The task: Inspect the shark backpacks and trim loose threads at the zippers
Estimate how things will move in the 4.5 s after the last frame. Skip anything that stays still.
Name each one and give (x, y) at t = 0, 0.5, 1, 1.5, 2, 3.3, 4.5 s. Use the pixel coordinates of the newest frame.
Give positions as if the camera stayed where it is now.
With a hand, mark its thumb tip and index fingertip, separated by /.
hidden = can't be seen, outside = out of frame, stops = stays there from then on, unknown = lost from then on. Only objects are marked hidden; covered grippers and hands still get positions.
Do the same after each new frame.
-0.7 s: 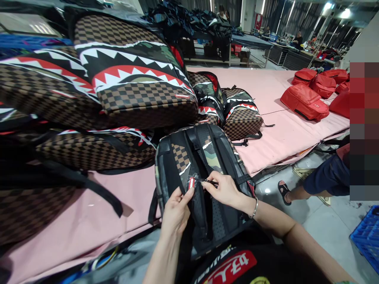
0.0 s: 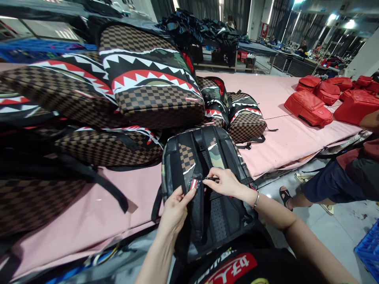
checkered shark backpack: (207, 191) (207, 195) (205, 199) (200, 200) (195, 201) (193, 198) (193, 198)
thread snips with red tag: (211, 180) (210, 173) (198, 170) (188, 162) (182, 161) (184, 157) (181, 160)
left hand: (198, 190)/(196, 184) (192, 193)/(192, 187) (178, 200)/(178, 188) (171, 201)/(174, 189) (164, 201)/(169, 188) (160, 197)/(169, 185) (160, 196)/(169, 185)
right hand: (204, 182)/(208, 181) (199, 176)/(204, 177) (195, 176)/(199, 173) (186, 174)/(188, 170) (180, 171)/(184, 167) (181, 165)/(185, 160) (177, 172)/(181, 166)

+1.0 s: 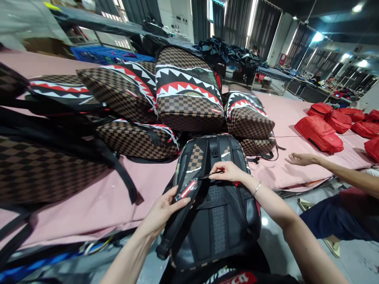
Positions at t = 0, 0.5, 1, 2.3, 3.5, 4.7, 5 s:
checkered shark backpack: (214, 204) (210, 204) (206, 203) (205, 200) (205, 200) (202, 203) (205, 200)
thread snips with red tag: (212, 174) (205, 165) (201, 163) (203, 160) (201, 162) (197, 158) (206, 160)
left hand: (192, 199)/(192, 188) (186, 199)/(189, 188) (180, 197)/(185, 186) (179, 193)/(185, 184) (180, 192)/(187, 183) (183, 187)/(188, 181) (178, 180)/(182, 183)
right hand: (209, 179)/(212, 178) (202, 175)/(203, 172) (198, 172)/(201, 169) (201, 167)/(203, 163) (196, 172)/(199, 168) (191, 165)/(194, 162) (205, 163)/(204, 159)

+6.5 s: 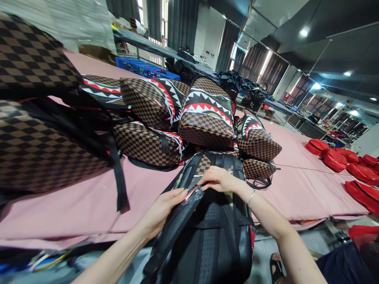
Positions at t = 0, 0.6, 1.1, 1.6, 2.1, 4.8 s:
checkered shark backpack: (207, 221) (208, 219) (211, 216) (210, 215) (208, 217) (218, 204)
thread snips with red tag: (205, 184) (217, 191) (223, 201) (223, 203) (231, 198) hidden
left hand: (193, 194)/(194, 197) (197, 193)/(202, 198) (213, 203)/(215, 192) (218, 205)/(218, 195) (209, 204)/(201, 194) (203, 257)/(204, 245)
right hand: (199, 193)/(198, 188) (216, 194)/(215, 190) (226, 205)/(225, 202) (225, 206)/(224, 203) (230, 203)/(230, 200) unknown

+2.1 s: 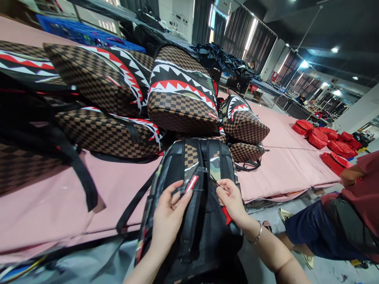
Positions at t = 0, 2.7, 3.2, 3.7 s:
checkered shark backpack: (194, 205) (204, 191) stops
thread snips with red tag: (217, 184) hidden hidden (268, 217)
left hand: (191, 193)/(183, 183) (191, 242)/(191, 232) (205, 240)/(201, 248) (191, 220)/(196, 229)

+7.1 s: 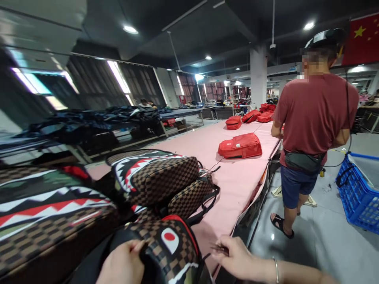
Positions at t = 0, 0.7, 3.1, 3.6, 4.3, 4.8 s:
checkered shark backpack: (151, 254) outside outside outside outside outside
thread snips with red tag: (219, 248) (146, 258) (156, 240) (160, 237) (161, 242) (145, 248)
left hand: (136, 243)/(139, 250) (108, 273)/(113, 276) outside unknown
right hand: (214, 258)/(216, 255) (143, 270)/(148, 259) (128, 269)/(130, 241) (130, 270)/(134, 240) (150, 253)/(148, 247) (142, 257)/(141, 253)

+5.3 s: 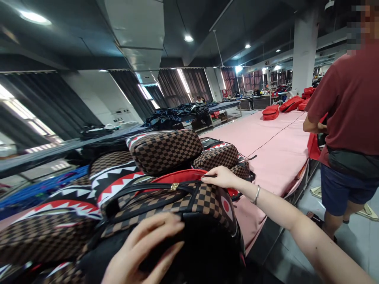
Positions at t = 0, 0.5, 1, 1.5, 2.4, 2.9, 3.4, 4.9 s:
checkered shark backpack: (172, 233) (179, 229) (184, 229) (179, 232) (183, 227) (206, 210) (192, 218) (182, 234)
thread snips with red tag: (211, 177) (210, 178) (220, 182) (220, 194) (212, 174) (216, 171) (221, 177) (218, 185)
right hand: (200, 181)/(203, 185) (202, 182)/(202, 185) (212, 187)/(213, 182) (212, 199)/(213, 197) (203, 180)/(212, 185) (204, 176)/(217, 181) (213, 180)/(216, 178) (213, 189)/(214, 189)

